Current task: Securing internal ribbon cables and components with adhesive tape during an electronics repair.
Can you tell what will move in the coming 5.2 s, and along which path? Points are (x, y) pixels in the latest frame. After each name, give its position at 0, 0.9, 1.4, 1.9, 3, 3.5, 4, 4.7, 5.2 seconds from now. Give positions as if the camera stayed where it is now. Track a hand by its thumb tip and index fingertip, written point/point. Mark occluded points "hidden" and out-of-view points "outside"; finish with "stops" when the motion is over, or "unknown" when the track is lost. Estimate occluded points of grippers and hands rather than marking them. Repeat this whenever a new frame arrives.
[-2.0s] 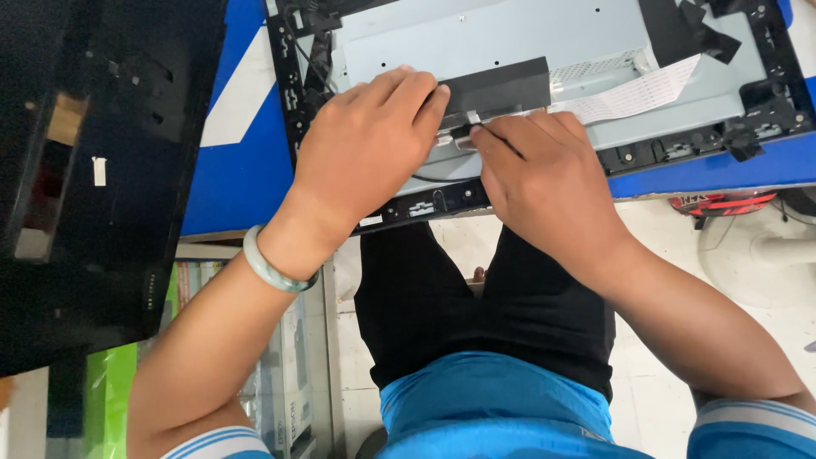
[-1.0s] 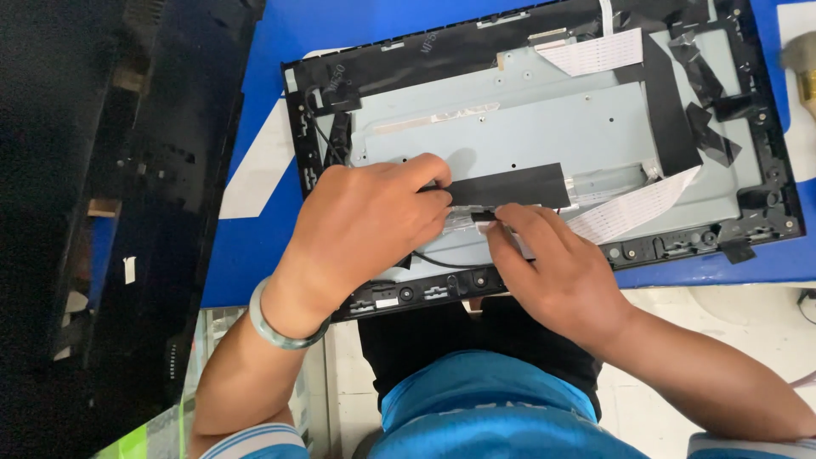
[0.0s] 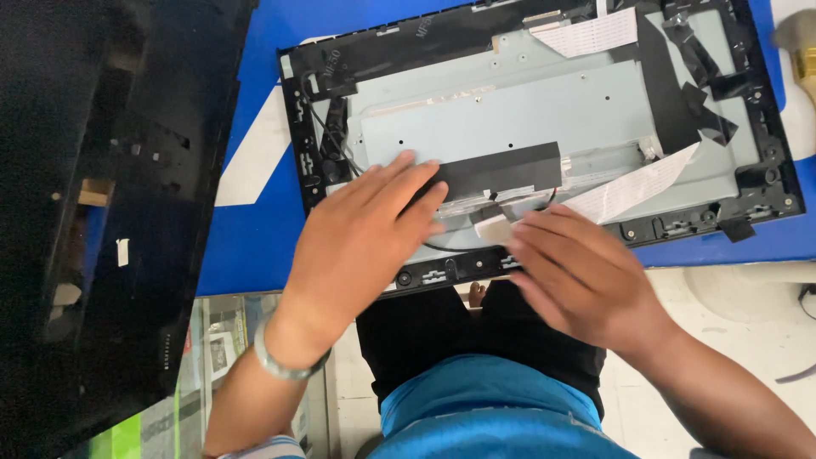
opened monitor panel: (533, 128) (523, 140) (571, 113) (553, 119) (529, 117) stops
long white ribbon cable: (609, 199) (675, 145) (675, 145) (675, 145) (701, 108) (702, 110) (697, 116) (691, 117) (691, 120)
left hand: (435, 231)/(434, 192) (333, 308)/(317, 288) (282, 308)/(268, 243) (285, 329)/(293, 255) (294, 330)/(301, 256) (291, 326)/(299, 260) (295, 329)/(302, 260) (292, 326)/(301, 263) (301, 331)/(304, 260)
right hand: (521, 272)/(522, 241) (787, 198)/(801, 217) unknown

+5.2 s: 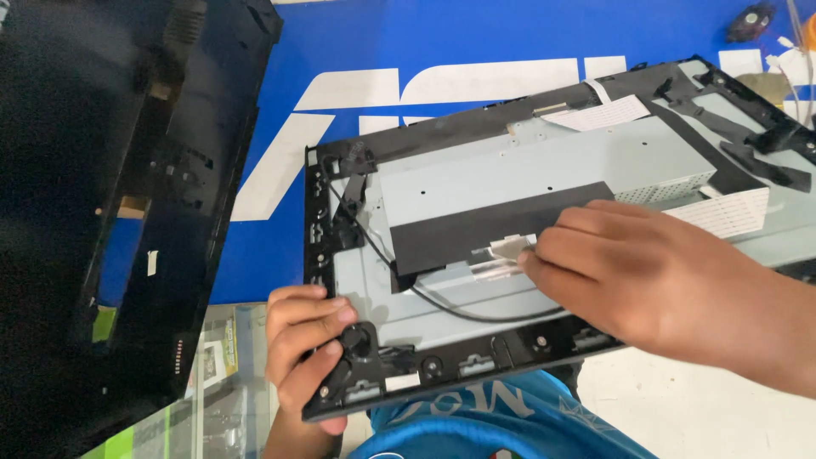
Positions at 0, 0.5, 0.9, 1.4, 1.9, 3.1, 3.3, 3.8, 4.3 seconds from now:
opened monitor panel: (561, 214) (590, 210) (578, 201) (563, 202) (558, 196) stops
wide black tape strip: (500, 222) (500, 222) (500, 222) (500, 265) (500, 254) (538, 230) (545, 228) (581, 208) (558, 191)
long white ribbon cable: (720, 215) (572, 255) (598, 253) stops
left hand: (331, 430)/(337, 348) (347, 379)/(341, 355) (372, 407)/(349, 349) (451, 373)/(438, 341) (436, 252)/(453, 244) (515, 233)/(484, 253) (515, 231)/(501, 240) (552, 223)/(530, 229) (530, 204)/(503, 236)
right hand: (556, 270)/(534, 262) (577, 274)/(558, 208) (544, 228)/(528, 208) (537, 225)/(553, 239) (516, 256)/(529, 229) (540, 212)/(537, 223) (539, 214)/(537, 224) (582, 218)/(554, 194) (569, 212)/(548, 178)

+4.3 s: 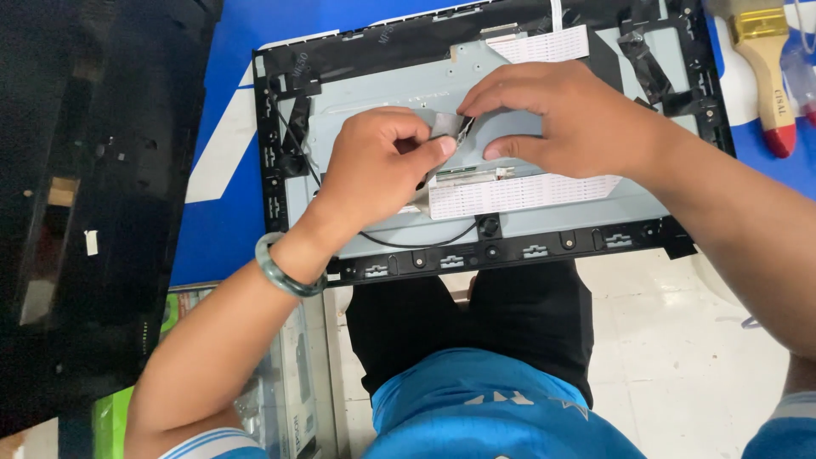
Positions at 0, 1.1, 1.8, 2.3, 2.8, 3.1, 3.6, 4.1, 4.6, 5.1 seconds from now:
wide black tape strip: (449, 129) (424, 171) (426, 152) (404, 168) (428, 152) (423, 145) (415, 128) (391, 107) (378, 99) (366, 114)
long white ribbon cable: (523, 194) (523, 194) (523, 194) (523, 194) (523, 194) (523, 194) (523, 194) (523, 194) (548, 189) (550, 187)
left hand: (451, 144)/(421, 173) (395, 173)/(398, 187) (394, 155)/(396, 173) (401, 208)/(389, 160) (404, 169)/(390, 196) (418, 168)/(386, 191) (400, 138)/(378, 155) (392, 130)/(364, 144) (390, 151)/(395, 148) (374, 170)/(386, 155)
right hand: (487, 153)/(469, 118) (460, 157)/(482, 168) (444, 145)/(465, 159) (428, 139)/(440, 149) (428, 131)/(448, 146) (417, 126)/(435, 139) (401, 99)/(422, 112) (435, 116)/(435, 91) (416, 207)/(429, 197) (437, 203)/(424, 195)

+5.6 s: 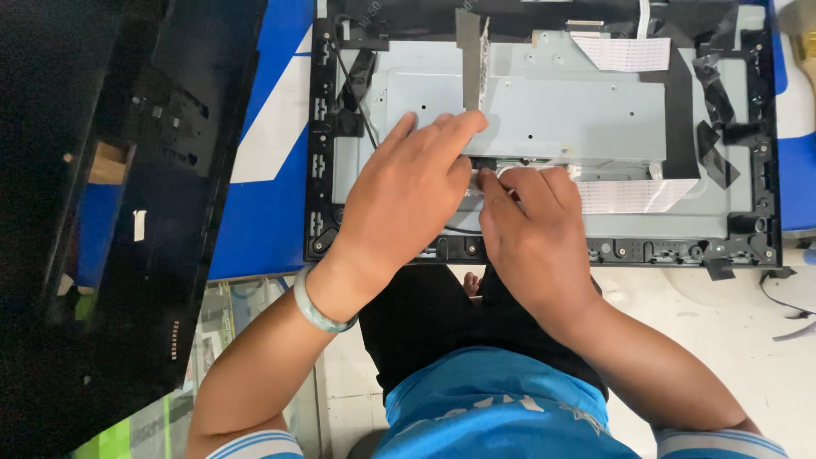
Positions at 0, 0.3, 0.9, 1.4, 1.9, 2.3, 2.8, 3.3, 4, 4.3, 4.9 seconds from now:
wide black tape strip: (473, 74) (477, 81) (469, 83) (465, 84) (466, 87) (471, 86) (469, 87) (470, 88) (471, 89) (470, 89) (482, 138)
left hand: (452, 155)/(475, 133) (458, 159)/(481, 127) (460, 156)/(479, 121) (462, 150)/(478, 120) (467, 156)/(479, 126) (468, 158)/(480, 127) (469, 159)/(482, 128) (461, 158)/(480, 128) (460, 158)/(482, 129) (461, 160)/(481, 130) (446, 160)/(460, 114)
right hand: (491, 184)/(485, 182) (489, 185)/(482, 173) (485, 175)/(484, 170) (486, 172)/(485, 168) (486, 173)/(485, 167) (488, 171)/(486, 169) (487, 172)/(485, 171) (501, 183)/(499, 166) (501, 179)/(495, 167) (504, 178)/(494, 167) (505, 178)/(504, 170)

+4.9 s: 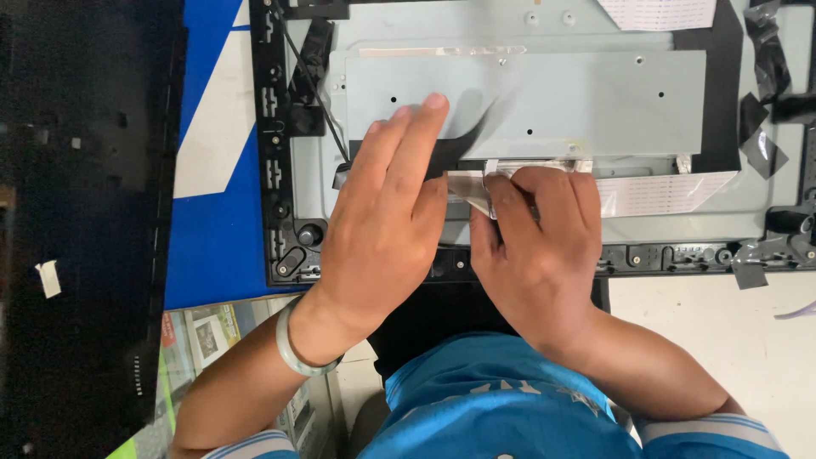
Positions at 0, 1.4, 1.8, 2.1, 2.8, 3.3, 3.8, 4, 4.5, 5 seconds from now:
wide black tape strip: (464, 140) (493, 93) (493, 99) (493, 99) (501, 113) (507, 113) (507, 123) (504, 137) stops
long white ribbon cable: (625, 196) (624, 199) (623, 197) (620, 197) (619, 196) (617, 197) (611, 198) stops
left hand: (421, 167)/(432, 117) (425, 170)/(446, 147) (429, 173)/(439, 147) (423, 171)/(435, 148) (434, 166)/(425, 153) (435, 163)/(434, 149) (413, 159)/(433, 154) (409, 142)/(432, 107) (414, 155)/(434, 102) (414, 152)/(434, 102)
right hand: (494, 188)/(492, 178) (456, 211)/(491, 190) (456, 202)/(488, 188) (454, 199)/(484, 187) (447, 194)/(480, 184) (479, 186)/(481, 171) (475, 172)/(475, 202) (470, 167)/(480, 215) (472, 165)/(487, 223) (465, 157)/(478, 202)

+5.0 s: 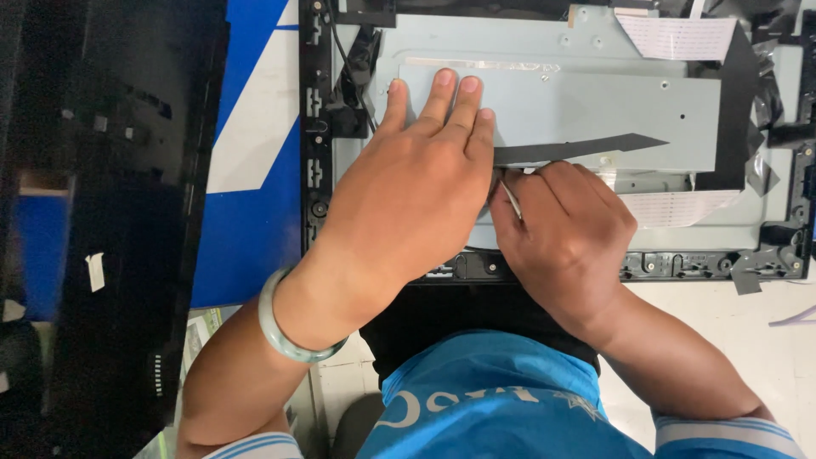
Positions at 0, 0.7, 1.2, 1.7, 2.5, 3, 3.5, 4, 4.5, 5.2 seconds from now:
wide black tape strip: (548, 152) (548, 152) (566, 135) (560, 130) (549, 148) stops
long white ribbon cable: (653, 210) (655, 210) (713, 211) (693, 215) (722, 220) (728, 215) (743, 213) (503, 199) (518, 211) (545, 216)
left hand: (464, 160)/(484, 114) (459, 162)/(480, 126) (490, 157)/(502, 142) (482, 159)/(497, 131) (484, 188)/(461, 204) (474, 179)/(464, 192) (465, 168)/(463, 208) (449, 160)/(544, 114) (474, 159)/(552, 124) (482, 165)/(554, 131)
right hand: (512, 166)/(523, 209) (489, 221)/(509, 191) (536, 176)/(570, 175) (552, 178)/(541, 187) (542, 166)/(572, 189) (566, 161)/(567, 192) (540, 171)/(535, 183) (531, 173)/(556, 201) (530, 175)/(548, 192) (554, 158)/(574, 186)

